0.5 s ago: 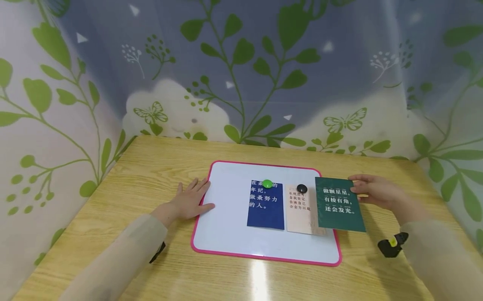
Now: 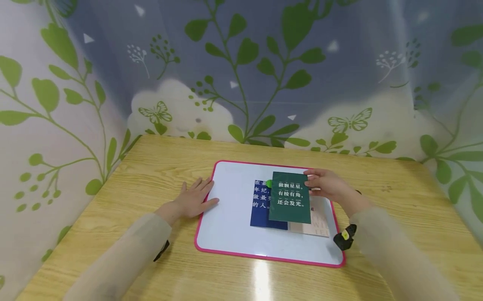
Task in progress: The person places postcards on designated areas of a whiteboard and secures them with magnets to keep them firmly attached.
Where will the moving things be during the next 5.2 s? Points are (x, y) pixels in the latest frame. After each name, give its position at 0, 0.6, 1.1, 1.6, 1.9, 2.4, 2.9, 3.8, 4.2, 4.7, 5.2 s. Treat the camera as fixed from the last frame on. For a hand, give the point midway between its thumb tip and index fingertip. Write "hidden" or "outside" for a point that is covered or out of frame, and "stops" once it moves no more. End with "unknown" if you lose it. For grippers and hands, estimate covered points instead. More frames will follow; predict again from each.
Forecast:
dark green postcard: (290, 197) (253, 196) (242, 198) (236, 197) (232, 199) stops
right hand: (301, 176) (267, 175) (256, 175) (250, 174) (256, 171) (282, 171) (306, 175) (345, 186) (350, 190) (349, 192) (346, 190)

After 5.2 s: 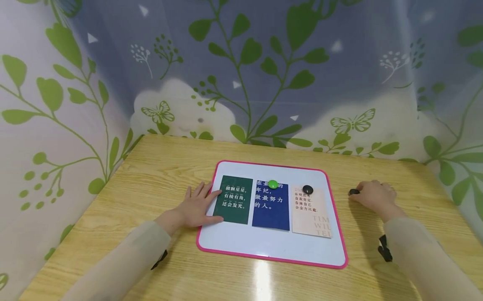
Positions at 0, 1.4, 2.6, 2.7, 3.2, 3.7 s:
round black magnet: (354, 192) (307, 175) (239, 177) (238, 177) (238, 179) hidden
right hand: (348, 191) (303, 176) (239, 177) stops

